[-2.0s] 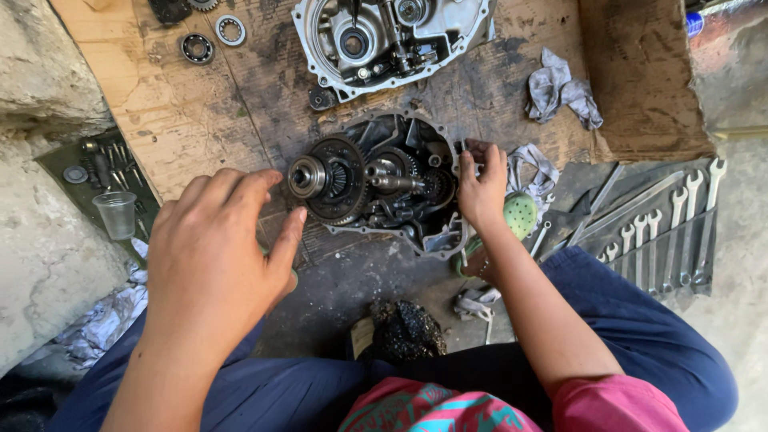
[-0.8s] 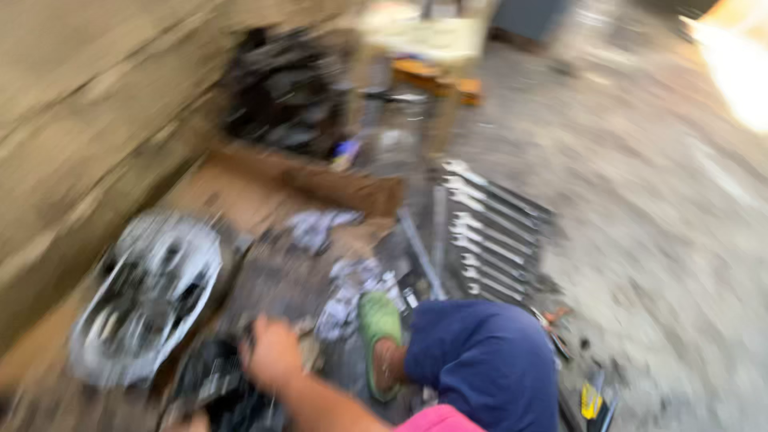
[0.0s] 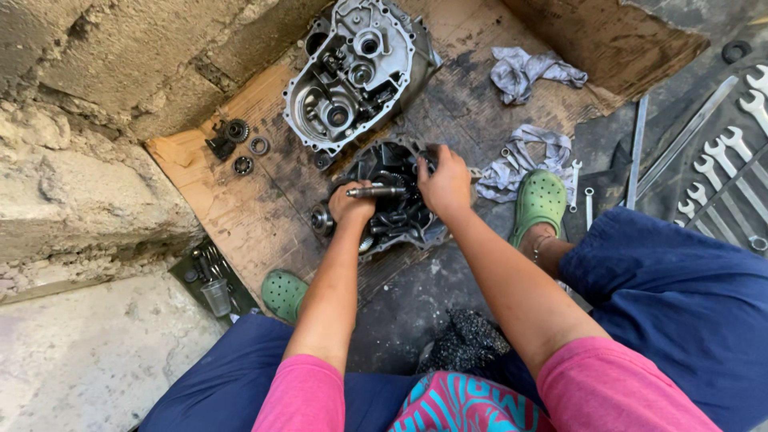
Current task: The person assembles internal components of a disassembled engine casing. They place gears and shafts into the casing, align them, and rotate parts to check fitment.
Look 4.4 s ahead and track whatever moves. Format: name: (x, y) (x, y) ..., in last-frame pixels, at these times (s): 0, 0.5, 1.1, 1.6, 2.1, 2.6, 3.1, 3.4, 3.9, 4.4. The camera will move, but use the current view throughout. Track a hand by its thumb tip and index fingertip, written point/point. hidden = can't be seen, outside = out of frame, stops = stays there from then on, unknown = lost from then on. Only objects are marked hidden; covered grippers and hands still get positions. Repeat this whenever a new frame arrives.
dark engine casing half: (391, 198) (398, 212) (397, 208) (395, 209) (393, 207) (394, 206) (392, 210) stops
long steel gear shaft: (379, 192) (387, 226) (382, 216) (381, 216) (384, 215) (382, 209) (385, 210) (392, 211) (393, 227) (398, 236)
left hand: (367, 179)/(362, 195) (383, 219)/(369, 203) (371, 218)/(372, 198) (373, 217)/(373, 195) (375, 220)/(376, 197) (364, 232)/(360, 220) (373, 220)/(370, 220) (384, 233)/(375, 232) (393, 234)/(372, 237) (394, 246)/(376, 246)
right hand: (420, 160)/(432, 149) (432, 192)/(442, 177) (429, 185)/(439, 173) (428, 184)/(439, 172) (429, 184)/(439, 171) (426, 183)/(437, 170) (427, 183)/(437, 170) (428, 184)/(438, 171) (432, 195)/(441, 179) (435, 203)/(444, 187)

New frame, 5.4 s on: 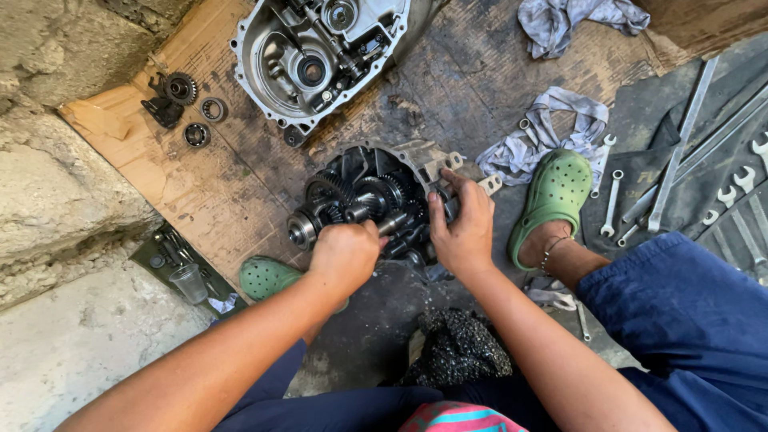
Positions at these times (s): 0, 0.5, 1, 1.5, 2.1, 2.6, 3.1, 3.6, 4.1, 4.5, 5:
long steel gear shaft: (386, 224) (386, 224) (386, 223) (386, 221) (385, 216) (386, 217) (383, 217) (391, 219) (409, 215) (414, 216) (424, 212)
left hand: (388, 241)/(364, 243) (389, 236)/(362, 245) (388, 224)/(375, 247) (388, 219)/(379, 243) (388, 223)/(370, 237) (389, 230)/(367, 233) (389, 215)/(370, 239) (394, 230)/(372, 230) (406, 224)/(391, 234) (404, 233)/(401, 233) (422, 226)/(422, 231)
right hand: (433, 197)/(445, 174) (433, 196)/(445, 173) (433, 194)/(445, 173) (432, 192)/(444, 170) (430, 190)/(442, 167) (430, 192)/(442, 168) (430, 192)/(442, 170) (434, 190)/(444, 169) (450, 186)/(458, 168) (461, 185)/(466, 167) (474, 181)/(480, 163)

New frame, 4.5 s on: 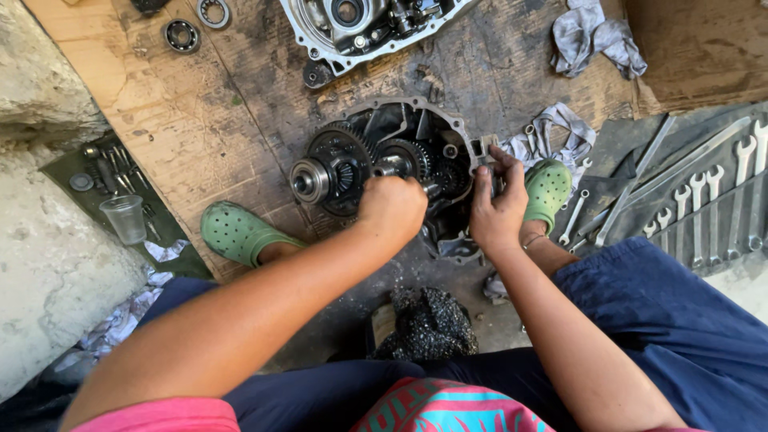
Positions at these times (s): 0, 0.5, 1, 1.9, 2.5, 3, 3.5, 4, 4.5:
dark engine casing half: (402, 172) (409, 173) (417, 175) (403, 167) (413, 163) (410, 166) (413, 163) (423, 159) (418, 159)
long steel gear shaft: (422, 190) (430, 188) (424, 173) (427, 191) (423, 190) (414, 190) (431, 184) (424, 186) (431, 180)
left hand: (409, 205)/(403, 204) (429, 201)/(426, 206) (448, 173)/(432, 175) (330, 138)/(356, 180) (307, 157)/(350, 178) (291, 184)/(336, 177) (311, 147)/(349, 178) (322, 157)/(351, 166) (323, 125)/(345, 163)
right hand: (485, 168)/(493, 151) (497, 167)/(505, 151) (502, 165)/(510, 148) (466, 153)/(479, 138) (468, 153)/(482, 139) (467, 153)/(481, 138) (467, 150)/(485, 133) (466, 147)/(484, 129) (464, 143)/(483, 126)

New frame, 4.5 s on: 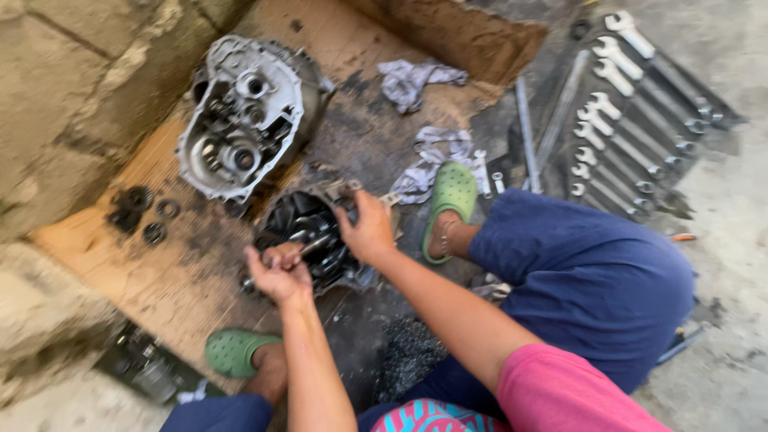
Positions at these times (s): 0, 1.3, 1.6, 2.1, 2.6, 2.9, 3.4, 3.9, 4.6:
long steel gear shaft: (310, 247) (296, 262) (296, 262) (300, 261) (291, 263) (295, 261) (296, 261) (302, 260) (290, 250)
large differential gear with bearing: (262, 264) (277, 271) (281, 269) (285, 267) (283, 268) (282, 269) (282, 269) (279, 273) (276, 272)
left hand: (240, 252)/(271, 268) (254, 250)/(232, 264) (267, 250)/(247, 261) (272, 251)/(253, 262) (270, 252)/(250, 262) (269, 252)/(249, 261) (269, 253)/(248, 263) (224, 271)/(250, 260) (227, 256)/(244, 250)
right hand: (339, 211)/(346, 193) (355, 202)/(362, 184) (320, 207)/(330, 194) (288, 272)/(319, 263) (276, 252)/(300, 257) (296, 283)/(319, 262) (279, 250)/(302, 258) (286, 270)/(301, 263) (264, 258)/(278, 253)

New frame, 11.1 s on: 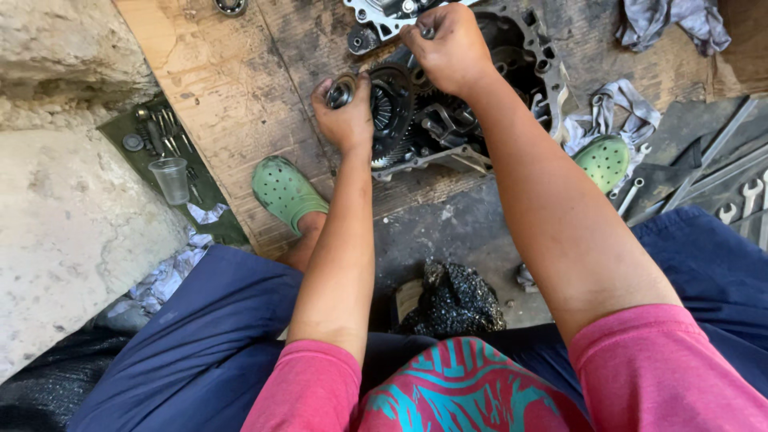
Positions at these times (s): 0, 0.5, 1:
left hand: (364, 56)/(322, 66) (345, 106)/(337, 100) (320, 119)/(342, 122)

